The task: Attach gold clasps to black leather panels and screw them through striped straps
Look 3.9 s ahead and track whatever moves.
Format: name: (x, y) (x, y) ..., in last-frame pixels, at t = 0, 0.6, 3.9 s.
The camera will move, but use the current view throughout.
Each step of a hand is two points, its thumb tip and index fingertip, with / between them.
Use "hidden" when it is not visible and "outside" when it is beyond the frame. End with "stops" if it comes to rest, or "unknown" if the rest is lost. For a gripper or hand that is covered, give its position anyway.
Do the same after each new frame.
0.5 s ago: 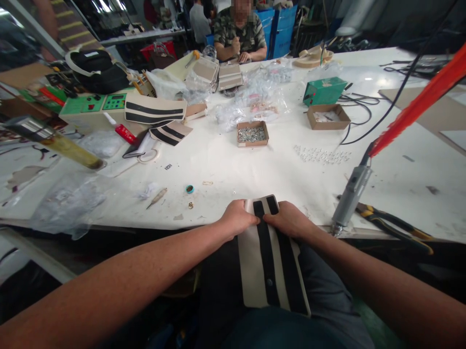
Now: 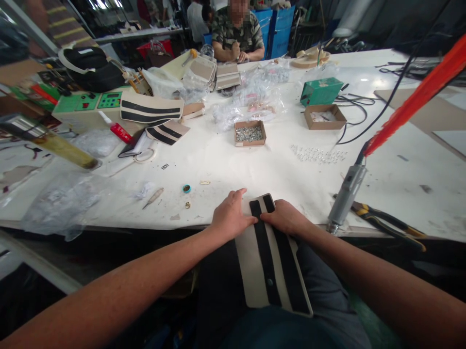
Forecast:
beige and black striped leather panel: (272, 257) (268, 248) (267, 256)
left hand: (254, 219)/(249, 192) (255, 216)/(257, 209) (260, 221)/(258, 213)
right hand: (263, 217)/(266, 219) (281, 210)/(284, 212) (365, 149)/(365, 157)

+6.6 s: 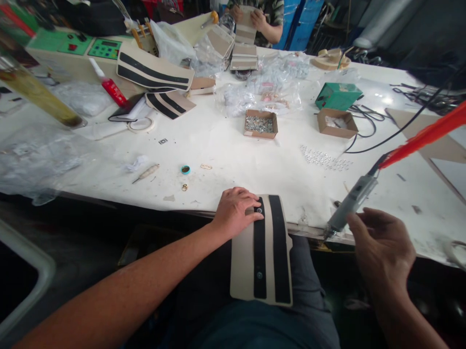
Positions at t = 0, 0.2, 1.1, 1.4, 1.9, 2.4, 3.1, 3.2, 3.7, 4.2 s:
gray electric screwdriver: (352, 204) (352, 204) (303, 177) (302, 177) (302, 180) (301, 182) (296, 182) (297, 180) (300, 181) (297, 175)
right hand: (348, 214)/(361, 211) (334, 207)/(361, 199) (264, 182)/(269, 197) (265, 182)/(270, 197) (261, 186)/(268, 200) (261, 190)/(268, 201) (260, 193)/(267, 200) (261, 192)/(267, 198) (263, 191)/(272, 196) (260, 188)/(271, 194)

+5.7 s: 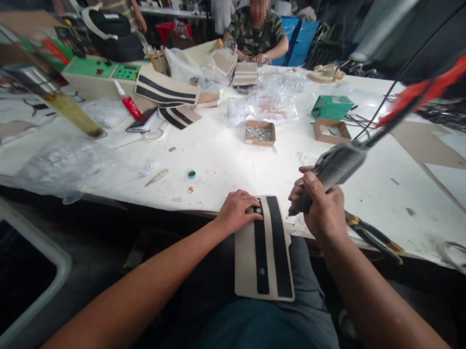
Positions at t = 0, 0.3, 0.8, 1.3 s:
beige and black striped leather panel: (263, 248) (265, 252) (264, 259) (253, 242)
gray electric screwdriver: (329, 174) (330, 213) (351, 223) (351, 223)
left hand: (262, 219)/(259, 208) (260, 219)/(255, 214) (260, 222)/(256, 214) (243, 225)/(244, 219)
right hand: (304, 180)/(299, 181) (322, 215)/(321, 212) (284, 248)/(281, 232) (251, 328)/(238, 304)

